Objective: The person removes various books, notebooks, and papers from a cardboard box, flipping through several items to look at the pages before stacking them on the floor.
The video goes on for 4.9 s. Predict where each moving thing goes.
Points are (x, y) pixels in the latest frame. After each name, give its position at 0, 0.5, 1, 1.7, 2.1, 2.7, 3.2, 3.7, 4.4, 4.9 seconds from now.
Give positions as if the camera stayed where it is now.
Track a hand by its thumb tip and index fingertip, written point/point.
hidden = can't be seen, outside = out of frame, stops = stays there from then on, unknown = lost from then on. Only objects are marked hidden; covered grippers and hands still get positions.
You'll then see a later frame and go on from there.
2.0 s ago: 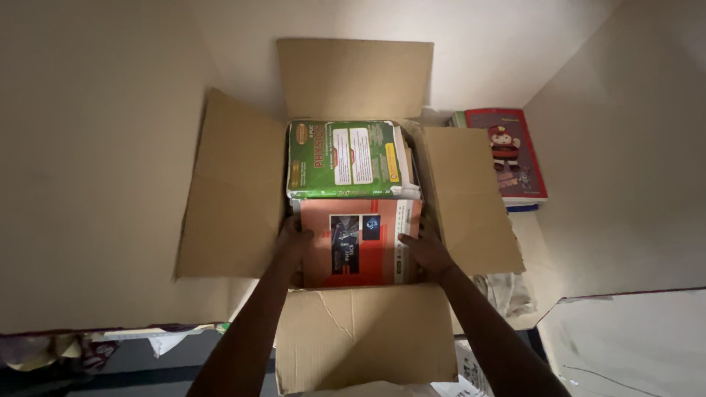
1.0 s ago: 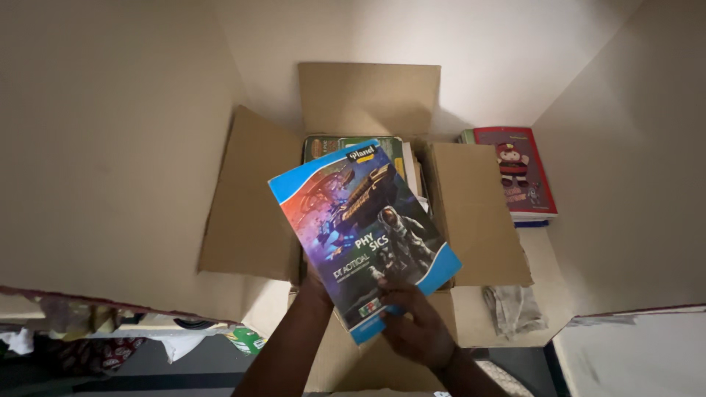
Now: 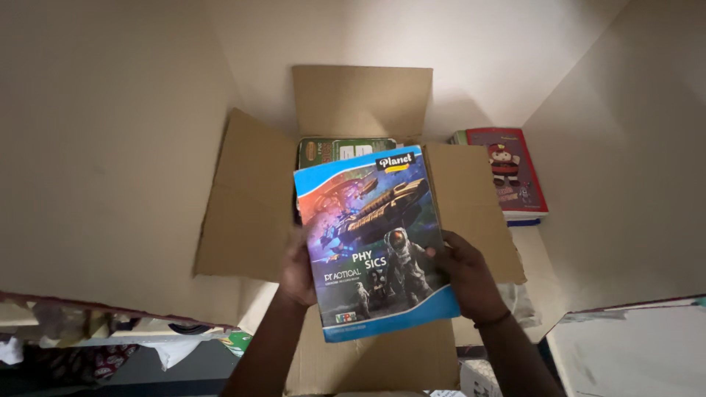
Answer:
blue physics practical book: (375, 243) (374, 230) (383, 240) (447, 224) (537, 205) (634, 187) (516, 185) (488, 178) (501, 172) (501, 172)
cardboard box flap: (472, 210) (472, 210) (472, 210) (472, 210) (472, 210) (504, 182) (498, 170) (497, 169) (476, 215) (461, 212)
left hand: (317, 233)/(333, 213) (347, 237)/(339, 216) (336, 231)/(347, 217) (395, 217)/(395, 215) (460, 225)/(459, 221) (487, 271)/(516, 246) (474, 270)/(478, 219) (475, 270)/(487, 223) (452, 303)/(453, 286) (364, 277)/(358, 257)
right hand: (429, 253)/(422, 236) (429, 247)/(430, 233) (446, 249)/(423, 234) (522, 290)/(504, 257) (576, 275)/(583, 256) (636, 254)/(649, 242) (540, 220)/(546, 207) (507, 192)/(500, 185) (508, 222)/(507, 216) (425, 242)/(423, 237)

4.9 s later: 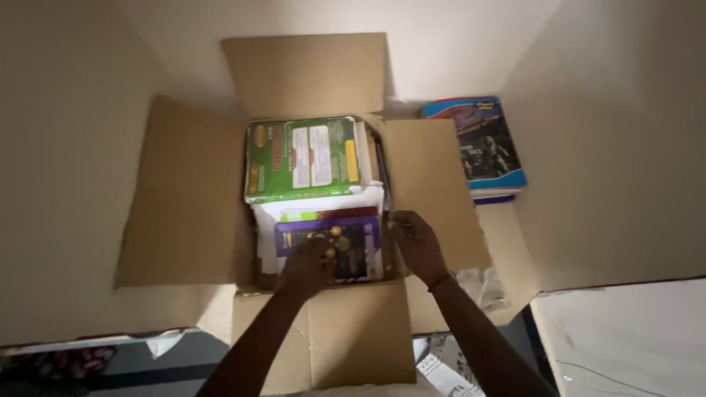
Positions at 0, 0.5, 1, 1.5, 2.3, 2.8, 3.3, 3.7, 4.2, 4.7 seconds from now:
purple and orange notebook: (331, 249) (330, 253) (333, 253) (335, 254) (339, 257) (349, 219) (355, 236) (375, 252) (381, 271) (381, 271)
left hand: (334, 264)/(328, 243) (303, 251)/(284, 218) (298, 248)/(293, 224) (291, 243)/(289, 234) (311, 253)/(302, 250) (309, 244)/(311, 238) (356, 280)/(344, 251) (338, 261)/(351, 257) (346, 282)/(358, 276) (346, 282)/(358, 279)
right hand: (395, 226)/(393, 220) (362, 248)/(363, 227) (364, 251)/(374, 216) (368, 242)/(385, 204) (372, 247)/(382, 221) (365, 231)/(361, 224) (366, 230)/(343, 216) (378, 250)/(354, 231) (384, 276)/(362, 247) (388, 275)/(369, 243)

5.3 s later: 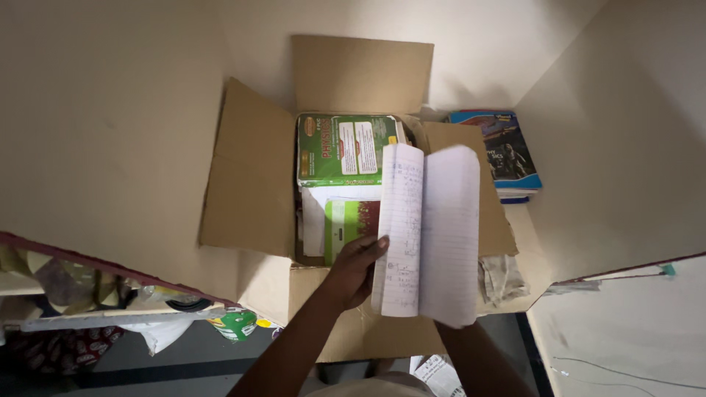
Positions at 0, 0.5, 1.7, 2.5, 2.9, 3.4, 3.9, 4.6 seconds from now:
purple and orange notebook: (426, 234) (424, 232) (433, 228) (418, 222) (427, 210) (505, 204) (516, 210) (509, 206)
left hand: (384, 241)/(396, 244) (378, 237)/(395, 238) (383, 226)/(402, 226) (412, 223)/(411, 210) (393, 207)/(398, 201) (506, 260)/(517, 219) (502, 195)/(481, 155) (478, 186)/(453, 164)
right hand: (454, 243)/(430, 220) (454, 237)/(432, 216) (458, 231)/(437, 210) (428, 225)/(429, 212) (462, 216)/(464, 201) (529, 219)/(493, 198) (514, 219)/(504, 209) (528, 217)/(515, 204)

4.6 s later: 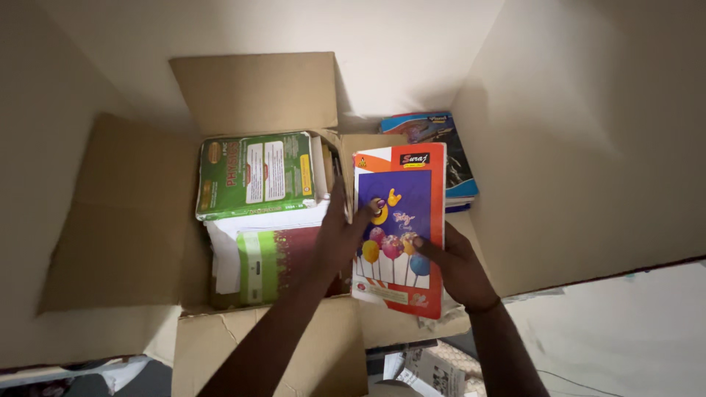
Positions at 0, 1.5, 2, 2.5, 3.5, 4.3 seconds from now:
purple and orange notebook: (399, 227) (490, 181) (498, 184) (452, 183) (435, 143) (435, 143)
cardboard box flap: (364, 143) (393, 204) (396, 191) (365, 185) (385, 209) (386, 205)
left hand: (370, 205)/(349, 180) (408, 292)/(425, 261) (400, 271)/(419, 234) (382, 272)/(366, 223) (374, 296)/(382, 263) (289, 289)/(264, 266)
right hand: (417, 240)/(410, 223) (508, 243)/(510, 237) (513, 243)/(515, 237) (458, 221)/(461, 217) (431, 205)/(430, 187) (329, 264)/(330, 258)

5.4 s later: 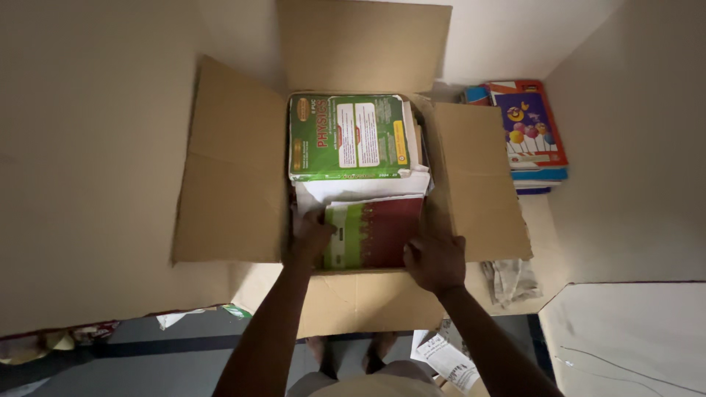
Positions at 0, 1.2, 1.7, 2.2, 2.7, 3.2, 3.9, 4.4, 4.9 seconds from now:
maroon and green notebook: (372, 234) (386, 216) (395, 196) (393, 217) (373, 221) (420, 246) (418, 251) (417, 255) (406, 276)
left hand: (335, 226)/(326, 215) (340, 194)/(350, 198) (315, 197)/(347, 183) (351, 214)/(359, 216) (328, 201)/(344, 188) (358, 221)/(381, 214) (342, 222)/(378, 211) (347, 225)/(382, 221) (372, 224)/(383, 231)
right hand: (407, 251)/(413, 253) (410, 250)/(417, 254) (412, 224)/(416, 209) (416, 202)/(434, 186) (418, 190)/(413, 190) (434, 218)/(396, 211) (446, 223)/(403, 211) (448, 222)/(402, 210) (404, 235)/(358, 236)

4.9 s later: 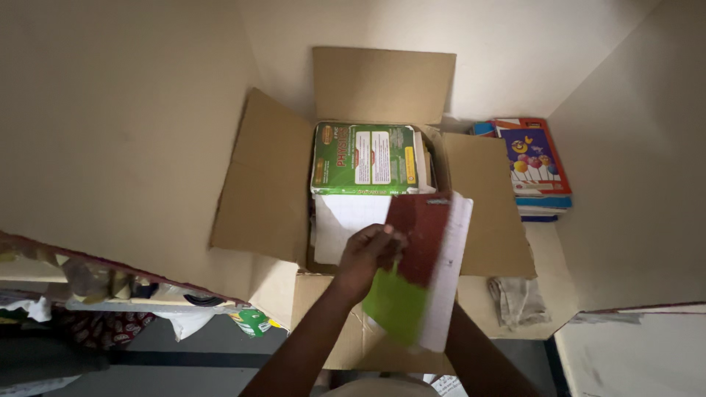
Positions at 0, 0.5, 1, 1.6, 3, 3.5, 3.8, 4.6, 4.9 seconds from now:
maroon and green notebook: (417, 270) (430, 265) (415, 230) (377, 168) (330, 250) (334, 266) (339, 266) (358, 254) (356, 256)
left hand: (388, 231)/(398, 238) (397, 254)/(377, 236) (384, 232)/(387, 221) (355, 201)/(371, 174) (323, 248)/(361, 248) (321, 263)/(354, 264) (322, 264)/(353, 263) (326, 261)/(351, 256) (317, 239)/(338, 230)
right hand: (416, 240)/(375, 241) (436, 223)/(394, 220) (486, 225)/(438, 211) (438, 245)/(438, 241) (429, 249)/(452, 215) (401, 253)/(418, 223) (427, 241)/(424, 228) (452, 228)/(456, 228) (440, 238)/(445, 216)

